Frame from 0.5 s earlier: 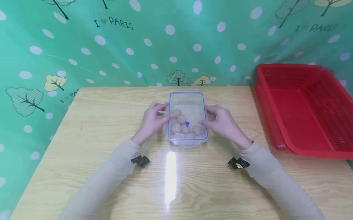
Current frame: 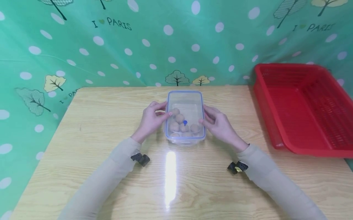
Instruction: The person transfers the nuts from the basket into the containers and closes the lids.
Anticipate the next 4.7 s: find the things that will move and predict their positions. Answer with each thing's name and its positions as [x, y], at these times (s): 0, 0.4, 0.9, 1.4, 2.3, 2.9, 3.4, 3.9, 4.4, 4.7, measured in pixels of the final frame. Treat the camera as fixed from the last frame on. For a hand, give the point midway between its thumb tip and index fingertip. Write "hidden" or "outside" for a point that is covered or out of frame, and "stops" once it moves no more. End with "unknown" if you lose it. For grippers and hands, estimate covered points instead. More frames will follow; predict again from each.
left hand: [167, 108] [166, 107] [166, 108] [166, 108] [164, 107] [165, 108] [166, 108] [166, 108] [165, 109] [164, 115]

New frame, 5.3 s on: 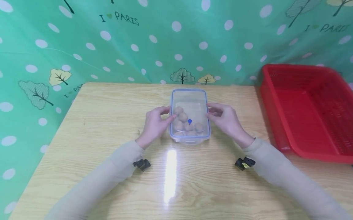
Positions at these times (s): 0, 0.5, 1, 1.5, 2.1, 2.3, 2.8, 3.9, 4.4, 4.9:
left hand: [171, 111] [172, 111] [171, 112] [172, 112] [173, 113] [173, 113] [173, 113] [169, 108] [181, 88] [187, 95]
right hand: [206, 109] [206, 109] [206, 108] [206, 109] [206, 109] [206, 108] [200, 120] [199, 123] [200, 122] [202, 112]

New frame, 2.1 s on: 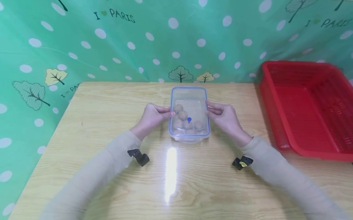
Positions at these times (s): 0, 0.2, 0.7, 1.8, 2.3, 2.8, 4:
left hand: [171, 112] [171, 112] [171, 113] [167, 107] [179, 87] [185, 93] unknown
right hand: [205, 107] [204, 107] [199, 120] [198, 123] [199, 121] [200, 111] unknown

